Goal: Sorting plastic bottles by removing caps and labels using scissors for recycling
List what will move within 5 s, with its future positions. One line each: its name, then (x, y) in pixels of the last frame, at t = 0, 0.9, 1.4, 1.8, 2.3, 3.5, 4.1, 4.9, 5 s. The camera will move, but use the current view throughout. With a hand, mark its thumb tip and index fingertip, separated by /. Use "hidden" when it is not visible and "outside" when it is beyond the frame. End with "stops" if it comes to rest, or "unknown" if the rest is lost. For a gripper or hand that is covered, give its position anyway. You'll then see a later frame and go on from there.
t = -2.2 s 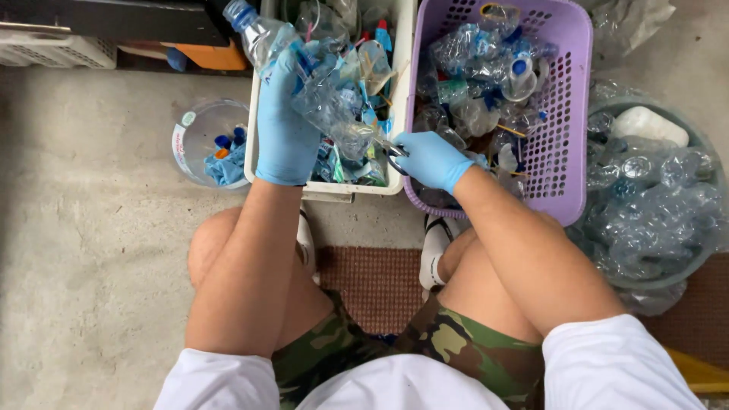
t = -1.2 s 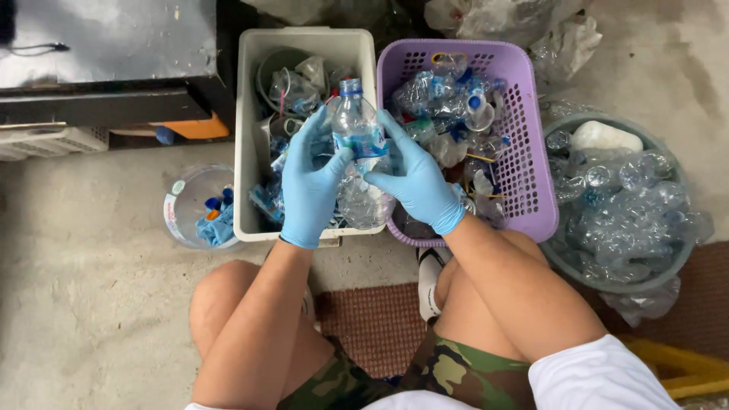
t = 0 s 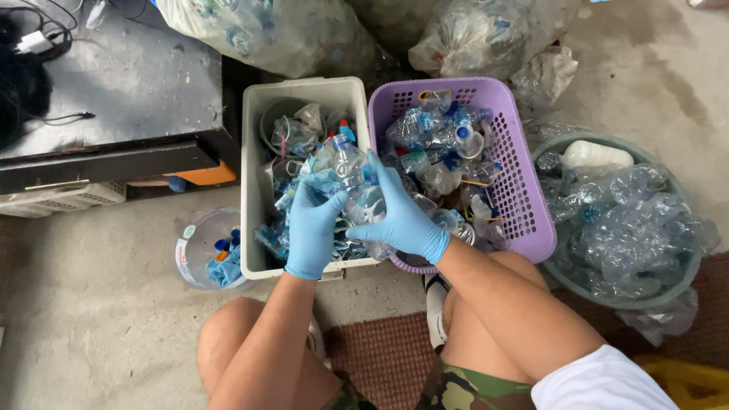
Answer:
clear plastic bottle: (359, 191) (348, 183) (344, 182) (340, 177) (371, 159) (578, 156) (662, 204) hidden hidden
blue plastic bottle label: (330, 179) (315, 186) (326, 194) (327, 203) (295, 187) hidden hidden hidden hidden
left hand: (350, 186)/(330, 180) (334, 183)/(323, 186) (334, 183)/(325, 184) (329, 186)/(324, 187) (282, 177)/(268, 178) (384, 216)/(386, 192) (414, 221)/(414, 198) (401, 224)/(402, 198) (398, 227)/(402, 204)
right hand: (347, 231)/(371, 149) (366, 186)/(361, 156) (353, 204)/(349, 168) (351, 211)/(350, 165) (378, 183)/(381, 142) (577, 170)/(590, 157) (642, 206)/(660, 206) (531, 167)/(533, 156) (499, 166)/(504, 157)

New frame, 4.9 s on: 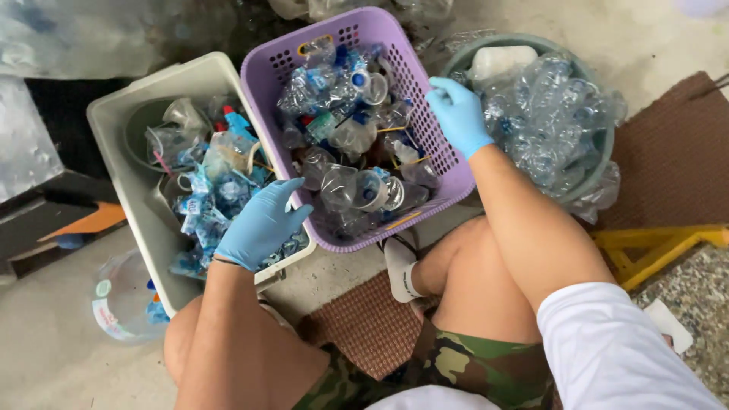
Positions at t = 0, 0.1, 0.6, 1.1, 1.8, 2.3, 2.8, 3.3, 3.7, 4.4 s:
clear plastic bottle: (308, 88) (308, 88) (308, 88) (308, 88) (336, 131) (221, 182) (134, 204) (150, 200) (158, 204) (156, 199)
dark-handled scissors: (287, 233) (287, 233) (287, 233) (287, 233) (287, 233) (287, 233) (287, 233) (278, 232) (276, 220) (241, 197)
blue plastic bottle label: hidden hidden hidden hidden (317, 136) (192, 187) (91, 211) (100, 199) (114, 200) (110, 191)
left hand: (308, 209)/(301, 179) (305, 213)/(302, 186) (299, 231)/(293, 204) (287, 259)/(280, 236) (269, 232)/(260, 203) (202, 201)/(207, 181) (105, 194)/(97, 190) (107, 191)/(115, 178) (88, 201)/(128, 182) (83, 203)/(140, 173)
right hand: (430, 96)/(430, 82) (400, 104)/(402, 92) (357, 108)/(361, 92) (347, 105)/(344, 92) (353, 144)/(359, 117) (254, 249)/(270, 192) (261, 231)/(254, 209) (279, 258)/(294, 250) (281, 223)/(275, 213) (266, 214)/(243, 208)

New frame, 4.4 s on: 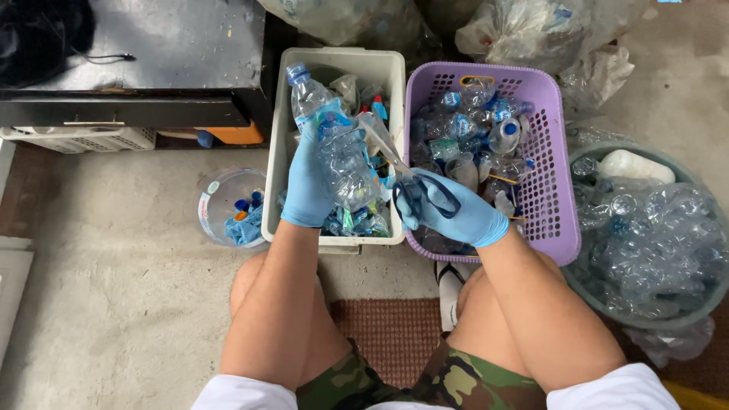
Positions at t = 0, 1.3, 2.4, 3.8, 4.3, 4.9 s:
clear plastic bottle: (335, 139) (307, 136) (388, 162) (395, 160) (396, 163) (387, 142)
dark-handled scissors: (402, 169) (388, 181) hidden hidden hidden hidden
blue plastic bottle label: (323, 117) (290, 116) (388, 155) (362, 141) (354, 142) (368, 150)
left hand: (308, 116)/(344, 115) (291, 105)/(301, 108) (392, 155)/(369, 129) (362, 149)/(360, 153) (375, 149)/(372, 149) (369, 147)/(360, 152)
right hand: (420, 191)/(399, 178) (397, 194)/(391, 176) (392, 169)/(405, 121) (409, 164)/(412, 124) (378, 181)/(403, 123) (406, 164)/(412, 128)

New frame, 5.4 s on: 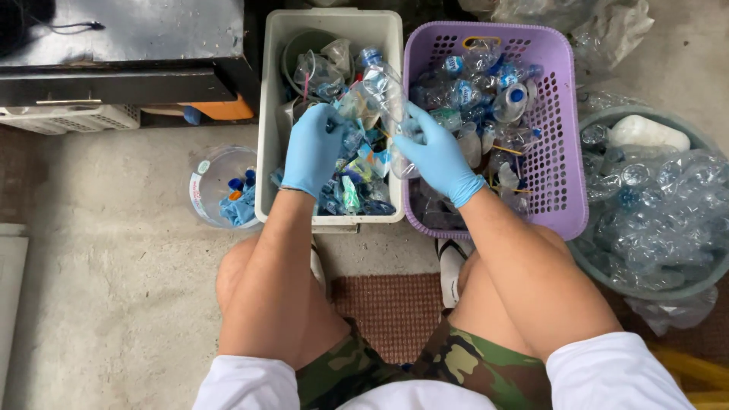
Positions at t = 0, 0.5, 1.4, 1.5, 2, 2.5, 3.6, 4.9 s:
clear plastic bottle: (390, 112) (361, 145) (376, 158) (385, 157) (551, 116) outside outside hidden
left hand: (343, 128)/(338, 127) (351, 89)/(319, 91) (376, 149)/(360, 152) (384, 139)/(357, 140) (431, 132)/(425, 131) (465, 187)/(460, 180) (464, 216)/(464, 210) (455, 194)/(452, 195)
right hand: (396, 142)/(405, 106) (370, 163)/(367, 135) (380, 194)/(381, 197) (387, 192)/(389, 190) (516, 156)/(527, 146) (702, 214)/(705, 223) outside (436, 105)/(432, 94)

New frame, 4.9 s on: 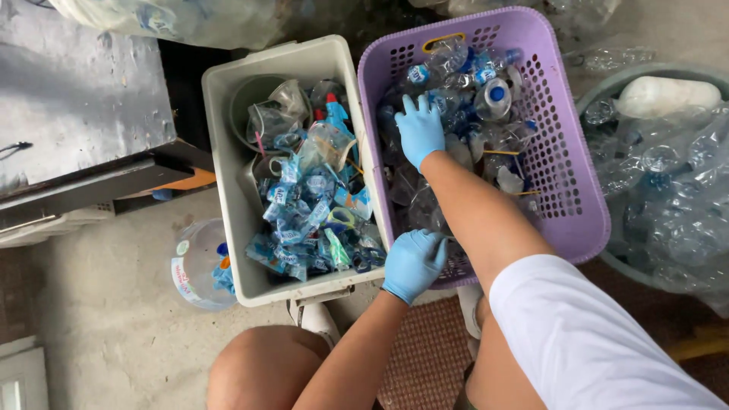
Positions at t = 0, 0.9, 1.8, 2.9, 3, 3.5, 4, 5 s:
crumpled clear Aqua bottle: (439, 108) (417, 99) (299, 247) (304, 213) (303, 215) (308, 213) (285, 197) (265, 187)
dark-handled scissors: hidden hidden hidden (367, 248) (371, 254) (367, 238) (366, 204) (346, 240)
blue Aqua label: hidden hidden (280, 237) (288, 195) (288, 197) (295, 198) (272, 182) (252, 171)
left hand: (445, 239)/(441, 242) (444, 239)/(440, 241) (265, 212)/(292, 187) (268, 183)/(286, 168) (271, 182)/(291, 165) (284, 181)/(295, 167) (250, 178)/(265, 163) (219, 167)/(231, 142)
right hand: (407, 128)/(400, 117) (405, 124)/(419, 89) (334, 295)/(344, 247) (369, 272)/(384, 254) (373, 279)/(389, 256) (379, 272)/(381, 260) (371, 224)/(369, 194) (353, 258)/(346, 243)

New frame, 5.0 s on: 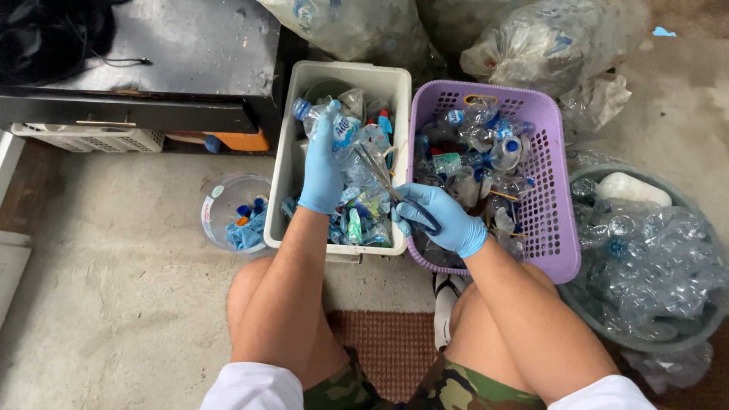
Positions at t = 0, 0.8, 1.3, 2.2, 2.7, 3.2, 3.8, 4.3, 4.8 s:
crumpled clear Aqua bottle: (344, 142) (350, 141) (340, 141) (335, 147) (341, 149) (388, 162) (402, 161) (400, 168) (398, 168)
dark-handled scissors: (395, 194) (392, 194) (397, 185) (370, 219) (362, 211) hidden hidden hidden hidden
blue Aqua label: (339, 128) (349, 131) (335, 126) (332, 134) (340, 134) (393, 155) (406, 150) (401, 156) (401, 156)
left hand: (323, 114)/(331, 104) (334, 123)/(340, 106) (319, 115)/(322, 100) (328, 122)/(324, 108) (334, 124)/(331, 113) (381, 142)/(371, 128) (403, 164)/(399, 154) (394, 163)/(390, 159) (373, 150)/(372, 152)
right hand: (396, 209)/(393, 197) (388, 207)/(388, 197) (389, 200)/(389, 189) (382, 234)/(381, 237) (372, 219)/(372, 212) (395, 176)/(409, 137) (403, 176)/(423, 137) (403, 182)/(423, 140) (402, 178)/(419, 142)

